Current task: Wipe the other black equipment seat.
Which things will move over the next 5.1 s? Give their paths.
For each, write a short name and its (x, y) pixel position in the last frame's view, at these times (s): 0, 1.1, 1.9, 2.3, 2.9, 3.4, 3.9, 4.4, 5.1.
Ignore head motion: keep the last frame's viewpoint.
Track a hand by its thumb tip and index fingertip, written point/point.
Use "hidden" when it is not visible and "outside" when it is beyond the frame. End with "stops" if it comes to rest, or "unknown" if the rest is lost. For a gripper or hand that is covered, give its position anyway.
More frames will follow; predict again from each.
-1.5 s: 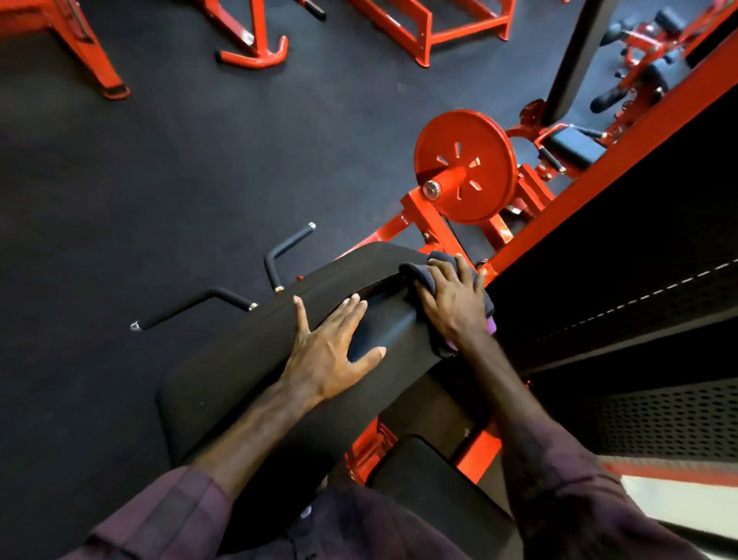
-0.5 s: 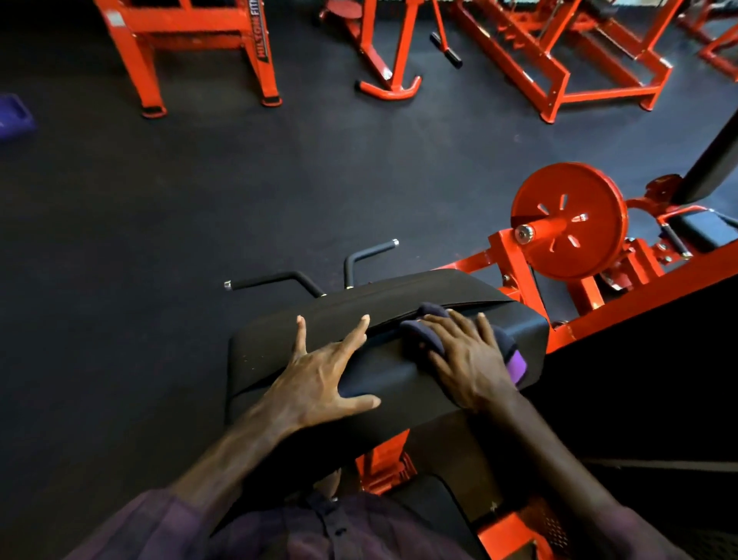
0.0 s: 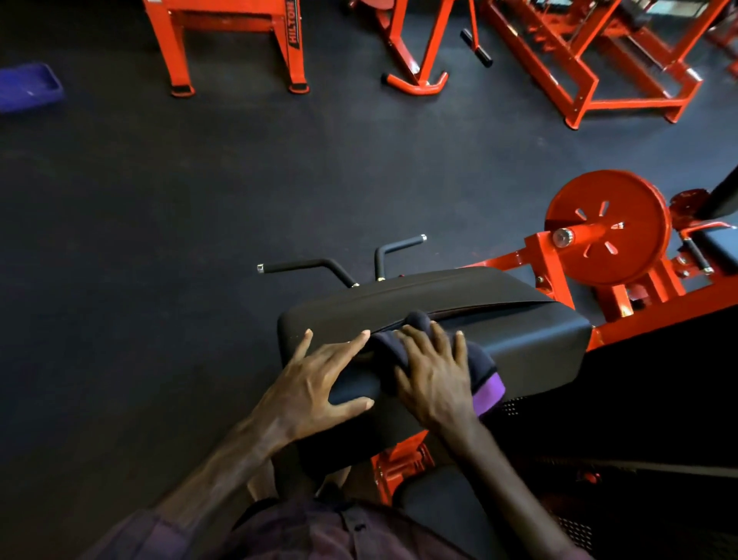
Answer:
dark gray and purple cloth: (439, 360) (333, 337) (348, 323) (378, 315) (437, 300) (452, 302) (495, 301) (533, 290) (508, 278)
left hand: (370, 402)/(362, 329) (261, 336)/(266, 323) (289, 310)/(283, 321) (322, 324)/(310, 309) (373, 324)/(363, 307) (388, 319)/(381, 303) (409, 314)/(401, 298) (425, 310)/(413, 292) (439, 304)/(422, 285)
right hand: (392, 369)/(398, 338) (273, 350)/(282, 322) (309, 343)/(301, 317) (350, 333)/(339, 309) (396, 310)/(391, 288) (423, 318)/(414, 294) (469, 306)/(462, 285) (496, 288)/(495, 270) (503, 289)/(495, 268)

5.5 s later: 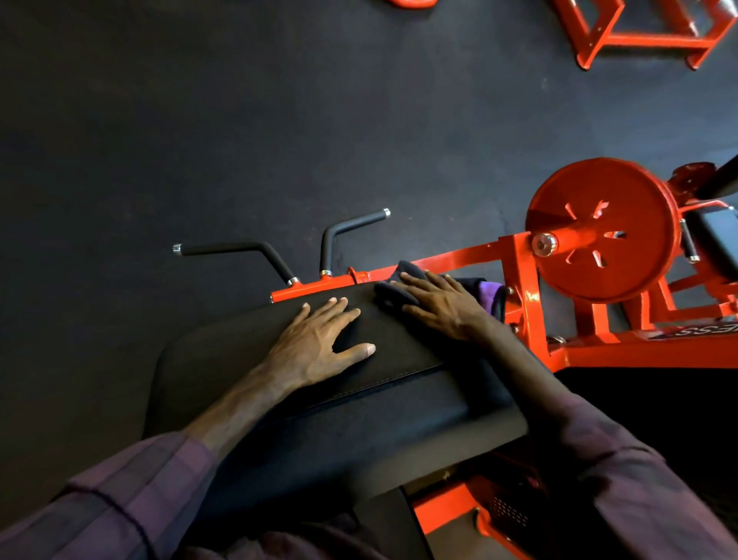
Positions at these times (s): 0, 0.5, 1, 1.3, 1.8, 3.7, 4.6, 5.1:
dark gray and purple cloth: (442, 294) (433, 289) (404, 286) (365, 293) (333, 297) (163, 455) outside outside
left hand: (370, 344)/(356, 306) (356, 345)/(340, 304) (318, 348)/(302, 309) (291, 355)/(274, 317) (228, 368)/(212, 335) (51, 443)/(80, 422) outside/(237, 545) (207, 552)/(271, 508)
right hand: (410, 308)/(405, 279) (397, 299)/(394, 275) (354, 291)/(355, 272) (339, 311)/(331, 284) (285, 311)/(285, 288) (106, 496)/(112, 442) (109, 543)/outside outside

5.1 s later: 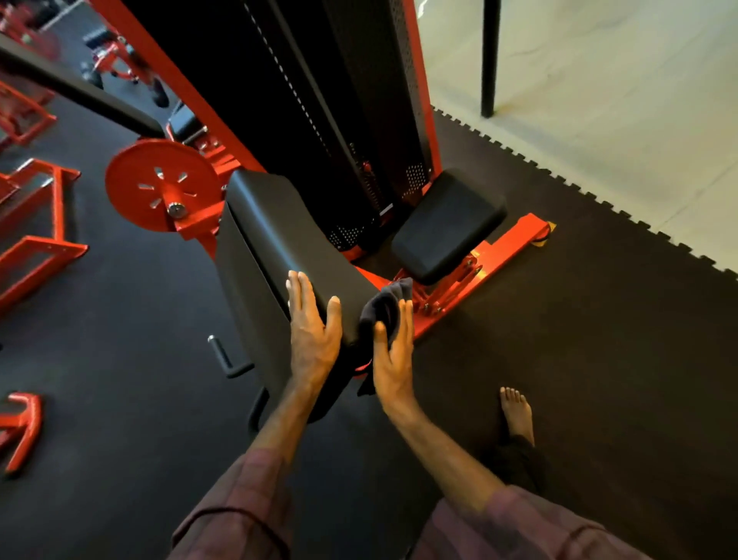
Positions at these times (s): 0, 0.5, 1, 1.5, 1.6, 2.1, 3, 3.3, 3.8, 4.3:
dark gray and purple cloth: (384, 318) (374, 298) (336, 248) (316, 224) (322, 229) (309, 215) (285, 176) (287, 171) (226, 167) (233, 195)
left hand: (334, 297)/(299, 273) (327, 277)/(297, 251) (308, 239)/(286, 214) (294, 229)/(274, 206) (291, 226)/(271, 204) (277, 212)/(262, 196) (264, 193)/(241, 175) (261, 189)/(236, 176) (254, 187)/(231, 179) (243, 211)/(230, 208)
right hand: (379, 319)/(399, 297) (346, 293)/(363, 269) (323, 265)/(327, 237) (308, 234)/(312, 215) (316, 243)/(317, 222) (302, 228)/(303, 208) (279, 182)/(282, 175) (277, 177)/(280, 172) (218, 164)/(216, 170) (222, 223)/(216, 219)

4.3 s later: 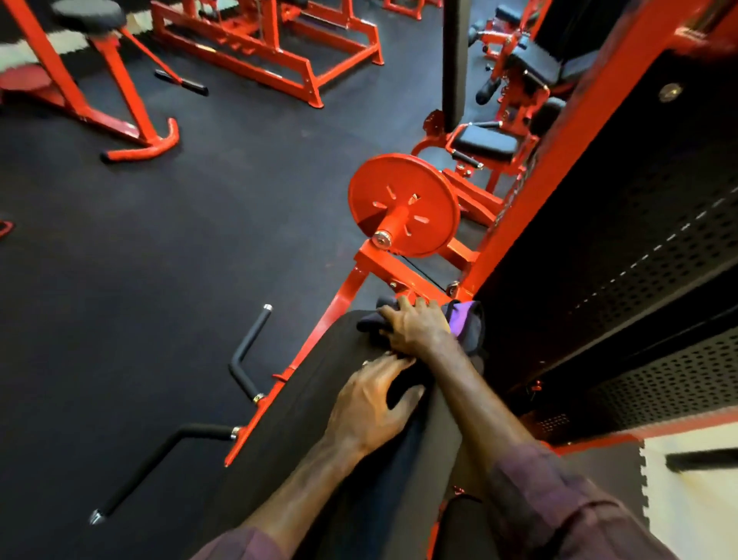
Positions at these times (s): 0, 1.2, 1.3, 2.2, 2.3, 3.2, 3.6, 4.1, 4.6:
dark gray and purple cloth: (427, 323) (330, 323) (318, 338) (265, 394) (269, 386) outside (15, 445) outside outside
left hand: (411, 388)/(407, 357) (274, 421)/(262, 395) (270, 425)/(260, 400) unknown
right hand: (386, 330)/(387, 311) (299, 352)/(315, 342) (285, 368)/(303, 356) (227, 430)/(245, 418) (232, 421)/(251, 411) outside outside outside outside

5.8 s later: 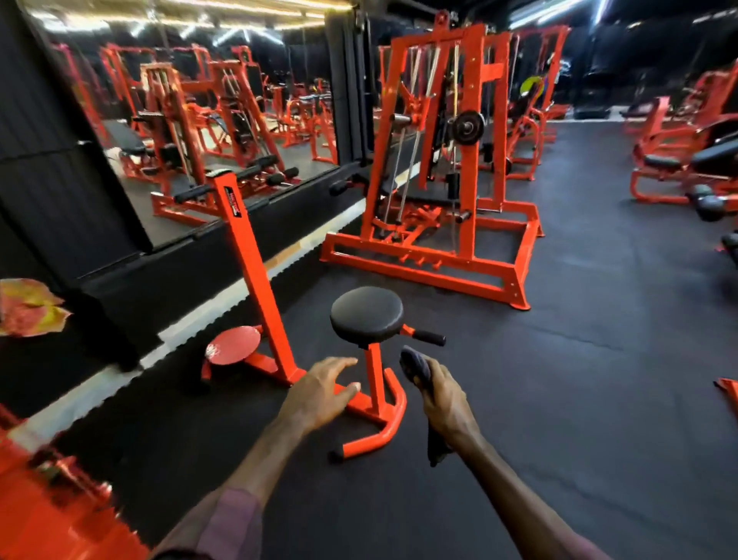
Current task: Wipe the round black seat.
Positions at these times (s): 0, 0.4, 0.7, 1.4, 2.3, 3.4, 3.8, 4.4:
dark gray and purple cloth: (427, 395) (402, 311) (400, 292) (381, 311) (383, 310) (392, 297) (386, 295) (392, 294)
left hand: (357, 382)/(354, 360) (350, 323)/(349, 312) (345, 298)/(344, 294) (341, 313)/(353, 287) (338, 312)/(359, 287) (356, 318)/(329, 304) (352, 319)/(331, 300) (344, 314)/(338, 290)
right hand: (415, 372)/(414, 350) (396, 298)/(400, 289) (392, 287)/(399, 275) (363, 306)/(382, 298) (367, 312)/(386, 302) (373, 292)/(388, 286) (374, 298)/(385, 288) (372, 289)/(386, 284)

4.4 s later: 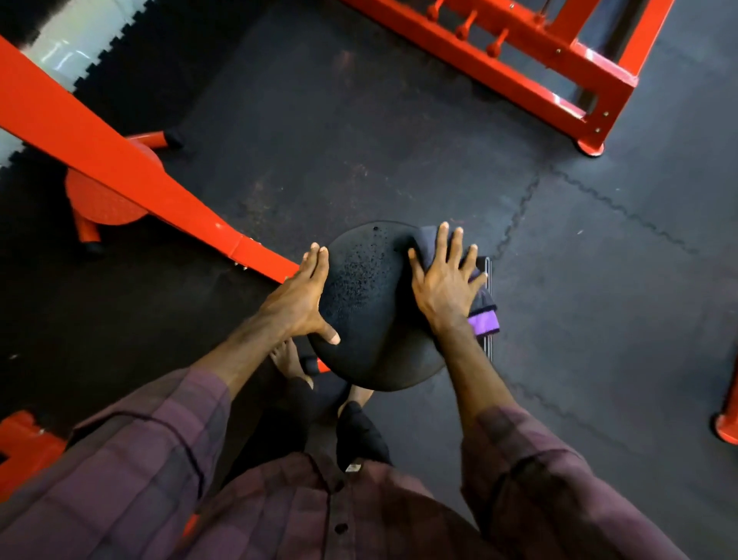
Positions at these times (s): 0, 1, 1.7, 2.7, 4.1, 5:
dark gray and purple cloth: (454, 281) (440, 268) (430, 277) (404, 259) (376, 265) (362, 238)
left hand: (339, 344)/(321, 246) (347, 342)/(303, 267) (343, 336)/(308, 257) (344, 358)/(294, 291) (322, 342)/(297, 287) (329, 322)/(301, 278)
right hand: (408, 256)/(440, 231) (389, 248)/(416, 220) (388, 284)/(403, 243) (360, 261)/(374, 222) (341, 294)/(331, 249) (313, 251)/(328, 238)

